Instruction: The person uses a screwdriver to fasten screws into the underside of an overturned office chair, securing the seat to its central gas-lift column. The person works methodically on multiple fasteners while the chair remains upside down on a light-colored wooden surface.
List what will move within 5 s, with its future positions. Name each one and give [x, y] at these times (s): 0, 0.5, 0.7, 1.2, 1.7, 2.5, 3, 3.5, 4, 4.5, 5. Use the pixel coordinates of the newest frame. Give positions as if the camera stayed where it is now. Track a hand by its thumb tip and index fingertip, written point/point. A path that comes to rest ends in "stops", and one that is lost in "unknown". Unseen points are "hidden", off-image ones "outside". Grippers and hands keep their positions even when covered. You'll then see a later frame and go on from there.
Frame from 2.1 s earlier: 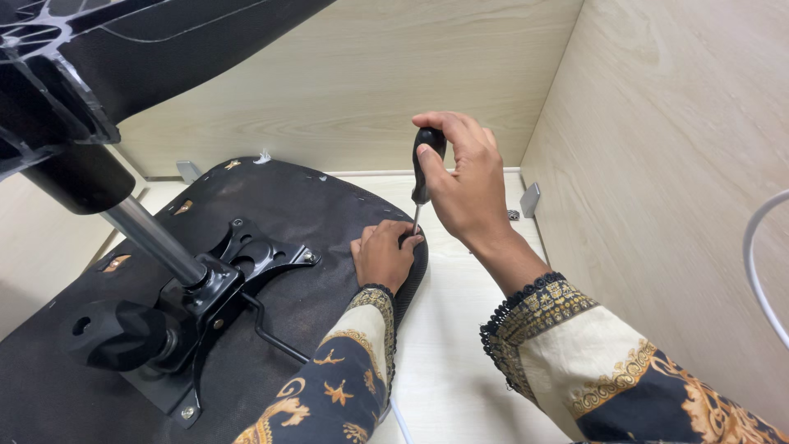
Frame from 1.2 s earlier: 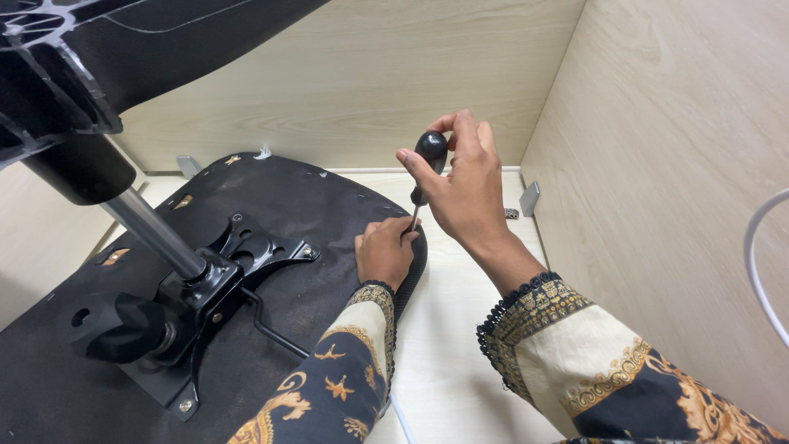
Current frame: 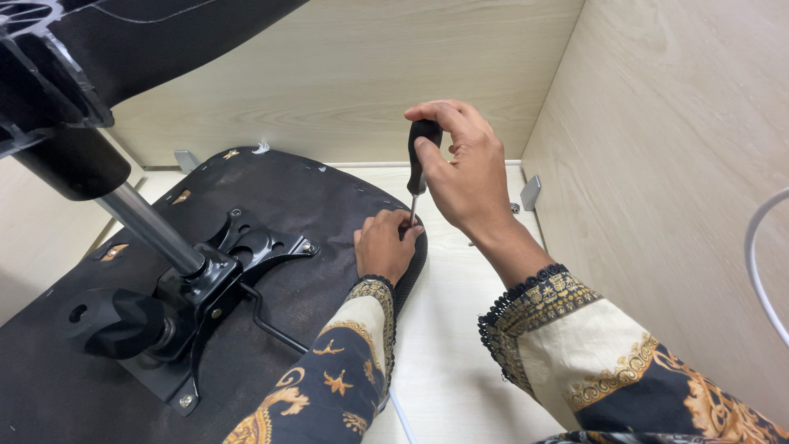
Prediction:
right hand: [426, 142]/[411, 120] [423, 136]/[414, 113] [420, 134]/[411, 119] [417, 135]/[412, 120] [419, 144]/[422, 112] [423, 136]/[421, 104] [415, 131]/[410, 114] [416, 134]/[434, 110] [411, 142]/[424, 120] stops

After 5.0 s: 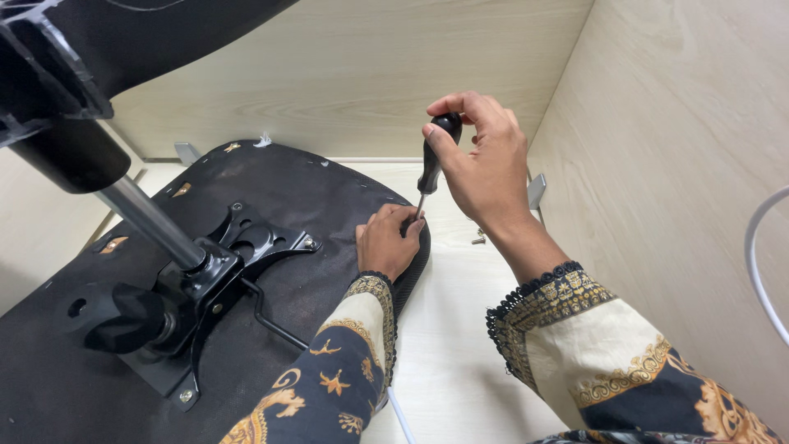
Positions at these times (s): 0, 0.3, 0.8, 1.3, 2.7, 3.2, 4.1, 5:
black-handled screwdriver: [432, 170] [420, 177] [429, 174] [426, 174] [434, 170] [450, 165] [493, 193] [503, 183]
left hand: [421, 220]/[420, 215] [420, 222]/[416, 223] [418, 223]/[418, 216] [420, 225]/[422, 224] [416, 223]/[413, 221] [415, 225]/[417, 218] [404, 221]/[414, 216] [406, 224]/[413, 218]
right hand: [429, 129]/[436, 113] [422, 147]/[414, 120] [447, 137]/[425, 103] [445, 134]/[418, 113] [438, 151]/[431, 99] [456, 153]/[465, 104] [500, 177]/[549, 159] [520, 164]/[575, 133]

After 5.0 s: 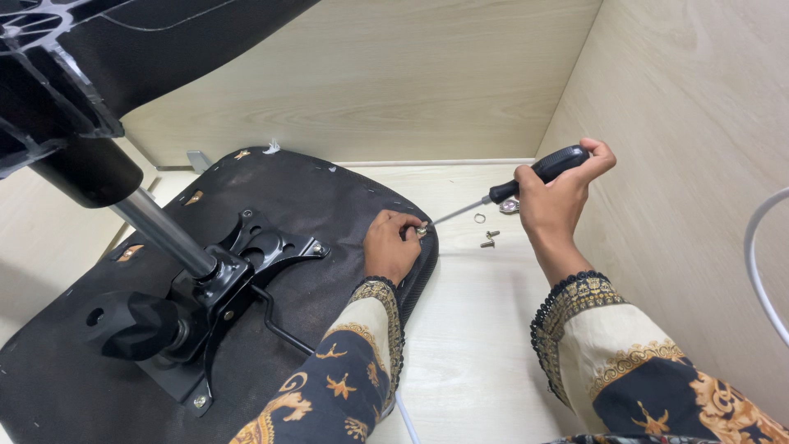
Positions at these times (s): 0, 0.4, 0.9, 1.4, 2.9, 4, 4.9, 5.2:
black-handled screwdriver: [508, 190] [510, 196] [498, 198] [498, 247] [493, 240] [413, 208] [332, 183] [328, 187]
left hand: [411, 230]/[419, 224] [416, 232]/[422, 225] [414, 232]/[421, 225] [416, 230]/[423, 223] [479, 226]/[476, 217] [349, 229]/[344, 211] [295, 222]/[297, 209] [307, 237]/[305, 218]
right hand: [526, 170]/[582, 138] [523, 180]/[580, 149] [507, 182]/[563, 150] [511, 245]/[562, 240] [493, 260]/[495, 288] [415, 224]/[435, 217] [333, 170]/[366, 148] [324, 174]/[350, 144]

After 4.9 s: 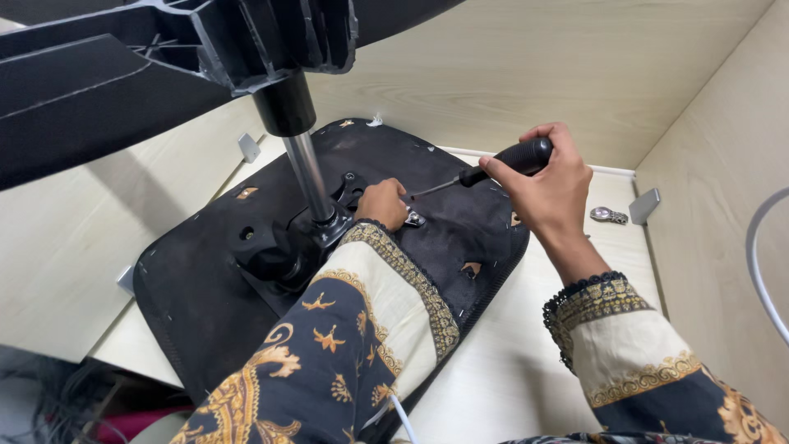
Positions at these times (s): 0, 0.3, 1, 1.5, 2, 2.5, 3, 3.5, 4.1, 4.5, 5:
black-handled screwdriver: [480, 173] [480, 176] [474, 177] [459, 172] [456, 170] [448, 171] [455, 168] [452, 166] [443, 167] [443, 164] [454, 161]
left hand: [399, 205]/[401, 193] [413, 223]/[413, 204] [420, 229]/[422, 220] [426, 230]/[422, 221] [420, 225]/[423, 218] [423, 228]/[422, 216] [421, 226]/[420, 217] [418, 226]/[421, 219] [419, 225]/[422, 217] [419, 227]/[423, 217] [426, 230]/[420, 219]
right hand: [486, 159]/[526, 143] [481, 163]/[515, 137] [469, 145]/[499, 120] [477, 153]/[485, 91] [472, 135]/[467, 90] [451, 130]/[439, 104] [465, 116]/[460, 91] [462, 116]/[452, 90] [461, 119]/[434, 102] [457, 109]/[447, 98] [469, 101]/[462, 87]

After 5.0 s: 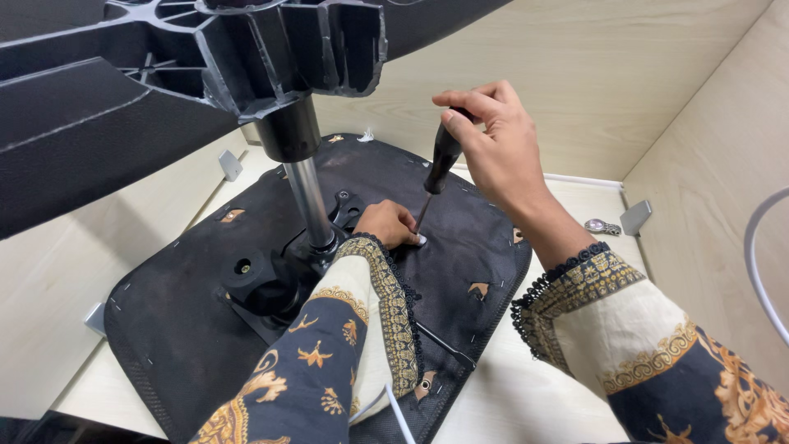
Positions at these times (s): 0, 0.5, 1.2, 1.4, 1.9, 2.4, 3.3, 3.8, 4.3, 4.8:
right hand: [448, 116]/[441, 103] [444, 126]/[437, 107] [427, 118]/[433, 109] [448, 125]/[427, 121] [438, 113]/[423, 106] [439, 113]/[427, 100] [431, 120]/[425, 112] [417, 127]/[416, 99] [437, 140]/[442, 100] [427, 146]/[444, 108]

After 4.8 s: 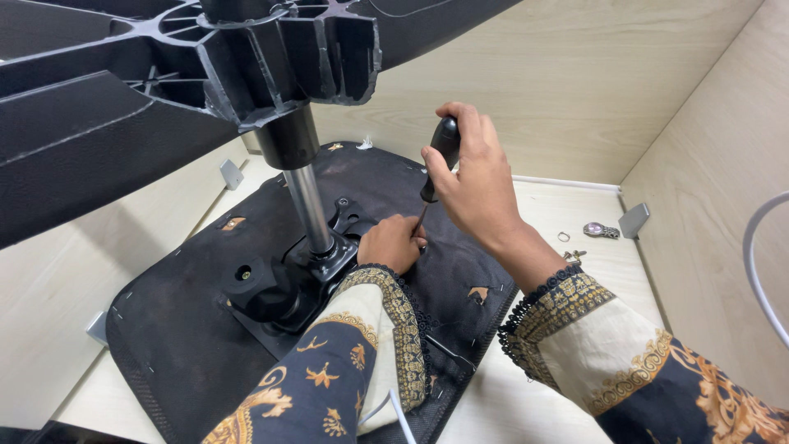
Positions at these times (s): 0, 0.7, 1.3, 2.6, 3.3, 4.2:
black-handled screwdriver: [434, 179] [491, 220] [446, 235] stops
left hand: [422, 240]/[419, 239] [433, 244]/[403, 219] [436, 251]/[414, 230] [424, 240]/[404, 235] [437, 246]/[414, 231] [420, 246]/[415, 243]
right hand: [429, 151]/[445, 112] [526, 207]/[546, 214] [453, 262]/[468, 235] [449, 261]/[463, 244] stops

